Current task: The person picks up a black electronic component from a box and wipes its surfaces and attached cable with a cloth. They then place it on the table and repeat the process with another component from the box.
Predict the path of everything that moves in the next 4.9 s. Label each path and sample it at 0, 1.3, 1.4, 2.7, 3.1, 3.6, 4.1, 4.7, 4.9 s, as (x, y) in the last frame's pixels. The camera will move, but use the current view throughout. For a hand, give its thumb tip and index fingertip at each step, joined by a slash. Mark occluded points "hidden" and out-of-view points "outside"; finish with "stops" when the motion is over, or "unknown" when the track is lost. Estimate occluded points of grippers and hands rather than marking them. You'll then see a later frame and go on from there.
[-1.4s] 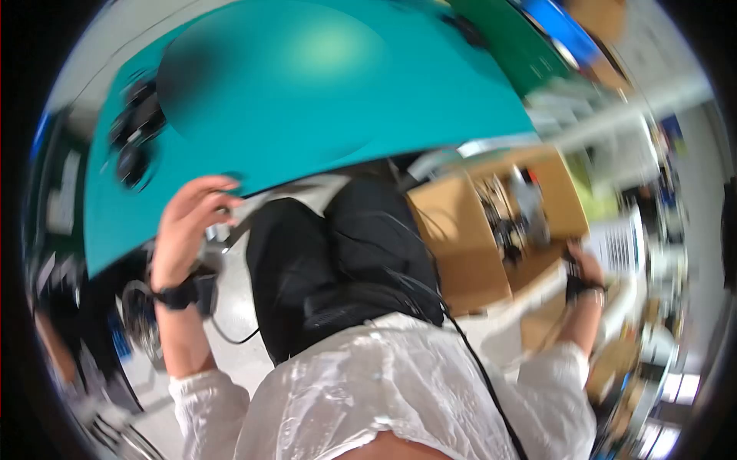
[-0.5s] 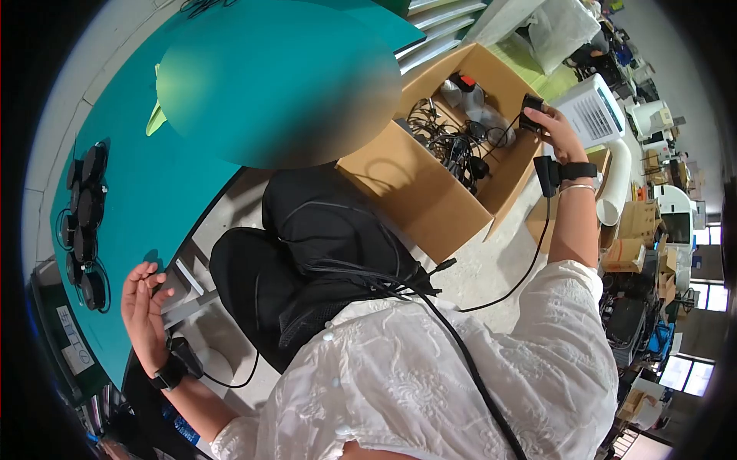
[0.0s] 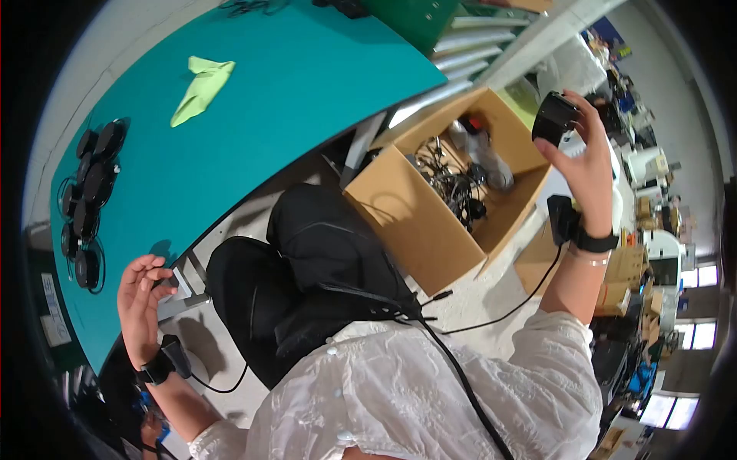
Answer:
black round component with cable: (554, 118) (135, 110) (134, 112) (150, 111) (157, 102) (162, 103) (140, 100) (152, 111) (142, 116)
light green cloth: (203, 89) (203, 89) (203, 89) (146, 94) (162, 79) (166, 88) (166, 135) (155, 91) (153, 98)
left hand: (141, 275)/(148, 255) (132, 117)/(130, 96) (132, 118)/(130, 98) (165, 123)/(148, 92) (158, 124)/(146, 87) (170, 133)/(152, 89) (153, 115)/(130, 95) (149, 113)/(146, 98) (130, 111)/(144, 100)
right hand: (541, 140)/(568, 98) (166, 93)/(155, 56) (173, 84)/(167, 58) (168, 104)/(151, 99) (173, 76)/(170, 79) (179, 73)/(169, 81) (171, 104)/(167, 114) (174, 108)/(155, 94) (177, 114)/(158, 108)

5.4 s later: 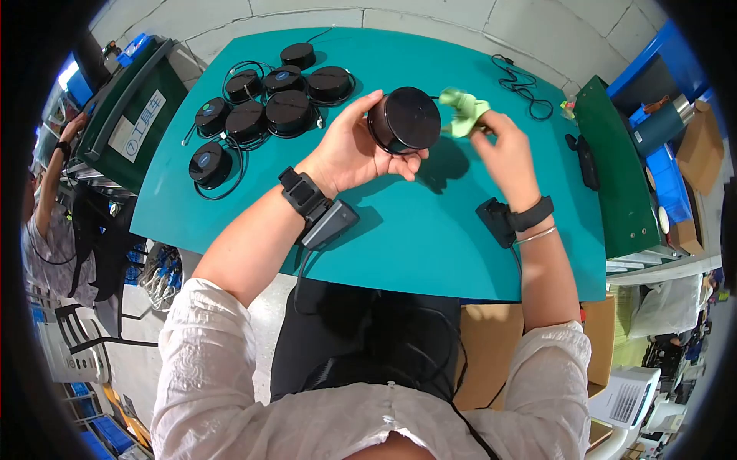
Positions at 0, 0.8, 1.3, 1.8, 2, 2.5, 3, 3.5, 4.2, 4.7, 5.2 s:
black round component with cable: (405, 120) (395, 104) (403, 107) (409, 113) (408, 114) (410, 118) (413, 123) (422, 138) (426, 144) (431, 154) (434, 153)
light green cloth: (464, 112) (429, 108) (429, 146) (443, 143) (441, 145) (441, 147) (442, 151) (443, 161) (445, 162) (450, 137) (449, 121)
left hand: (377, 88)/(428, 116) (367, 84)/(412, 97) (375, 93)/(409, 89) (375, 92)/(417, 97) (372, 93)/(414, 95) (377, 99)/(415, 100) (381, 103)/(415, 101) (403, 140)/(426, 103) (408, 157)/(430, 106) (420, 172)/(434, 120) (427, 171)/(434, 117)
right hand: (469, 137)/(466, 118) (433, 167)/(429, 124) (446, 143)/(441, 118) (446, 145)/(441, 124) (444, 147)/(442, 125) (447, 147)/(444, 127) (447, 147)/(443, 128) (451, 148)/(447, 132) (455, 147)/(449, 133) (458, 138)/(451, 131) (457, 142)/(450, 126)

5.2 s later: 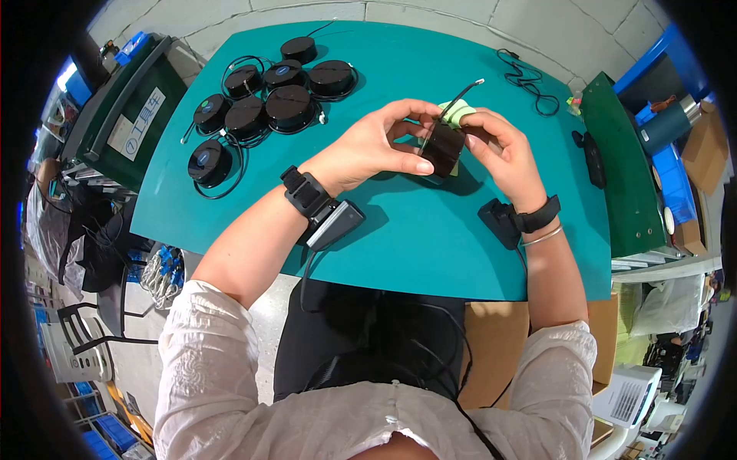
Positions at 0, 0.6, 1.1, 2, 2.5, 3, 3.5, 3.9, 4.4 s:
black round component with cable: (441, 151) (435, 145) (424, 146) (429, 155) (426, 159) (428, 160) (393, 129) (402, 129) (435, 147)
light green cloth: (457, 117) (445, 118) (428, 118) (426, 127) (419, 137) (420, 142) (410, 121) (450, 126) (455, 103)
left hand: (434, 170)/(441, 113) (431, 161)/(427, 108) (424, 123)/(417, 112) (417, 116)/(440, 132) (406, 103)/(439, 128) (407, 104)/(441, 131) (381, 90)/(422, 107) (379, 94)/(421, 114) (426, 149)/(433, 117)
right hand: (465, 140)/(458, 123) (458, 157)/(451, 127) (443, 170)/(433, 135) (441, 167)/(436, 145) (438, 178)/(429, 157) (435, 186)/(432, 176) (444, 184)/(432, 176) (474, 137)/(464, 121) (496, 114)/(487, 98)

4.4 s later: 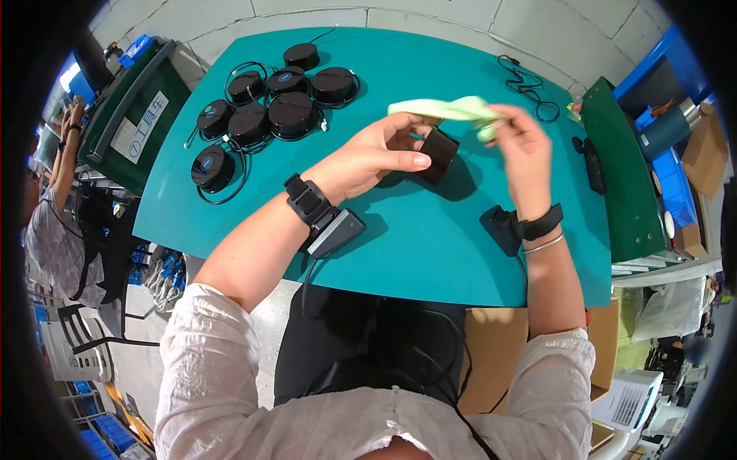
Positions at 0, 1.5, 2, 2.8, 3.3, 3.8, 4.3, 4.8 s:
black round component with cable: (435, 155) (443, 133) (436, 146) (428, 139) (440, 132) (402, 103) (361, 81) (405, 119)
light green cloth: (455, 112) (484, 161) stops
left hand: (427, 157)/(434, 125) (416, 141)/(431, 99) (416, 120)/(434, 119) (398, 103)/(446, 126) (421, 125)/(442, 107) (374, 89)/(408, 93) (320, 68)/(373, 77) (367, 84)/(426, 98)
right hand: (496, 121)/(487, 106) (448, 166)/(458, 108) (443, 168)/(453, 120) (440, 174)/(448, 107) (443, 160)/(464, 100) (469, 137)/(471, 108) (463, 161)/(462, 138) (457, 172)/(447, 161)

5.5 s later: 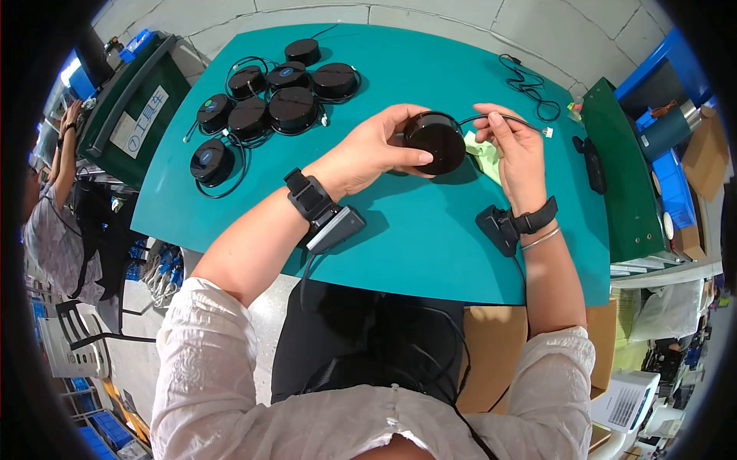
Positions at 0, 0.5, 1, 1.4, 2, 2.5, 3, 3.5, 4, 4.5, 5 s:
black round component with cable: (433, 143) (435, 130) (443, 123) (472, 116) (445, 125) (439, 128) (433, 126) (421, 124) (427, 132) (428, 130) (425, 126)
left hand: (434, 155)/(436, 118) (427, 153)/(428, 111) (420, 142)/(419, 101) (394, 105)/(366, 53) (419, 145)/(426, 105) (419, 154)/(429, 107) (423, 147)/(428, 103) (407, 114)/(418, 109) (411, 116)/(422, 117) (403, 114)/(437, 144) (417, 123)/(421, 102)
right hand: (492, 114)/(476, 108) (448, 154)/(457, 119) (447, 153)/(461, 114) (471, 131)/(487, 105) (446, 154)/(464, 109) (450, 154)/(464, 114) (452, 154)/(465, 119) (485, 119)/(470, 99) (455, 147)/(450, 110) (458, 152)/(452, 107) (462, 138)/(456, 107)

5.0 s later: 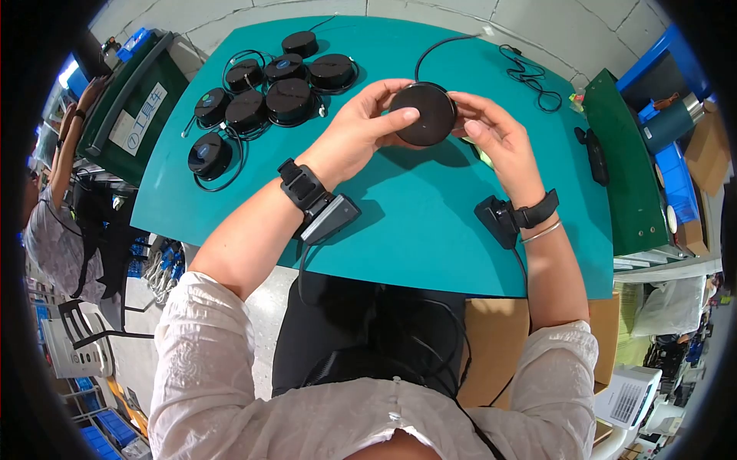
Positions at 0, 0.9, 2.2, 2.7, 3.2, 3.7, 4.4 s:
black round component with cable: (423, 114) (434, 133) (419, 164) (414, 162) (384, 116) (256, 129) (271, 149)
left hand: (414, 110)/(419, 91) (428, 140)/(432, 103) (428, 133)/(441, 149) (423, 128)/(432, 141) (373, 91)/(387, 101) (240, 114)/(254, 105) (283, 159)/(276, 124)
right hand: (460, 126)/(454, 94) (455, 136)/(455, 100) (486, 115)/(478, 109) (452, 143)/(455, 130) (476, 117)/(478, 87) (502, 112)/(493, 94) (631, 298)/(630, 282)

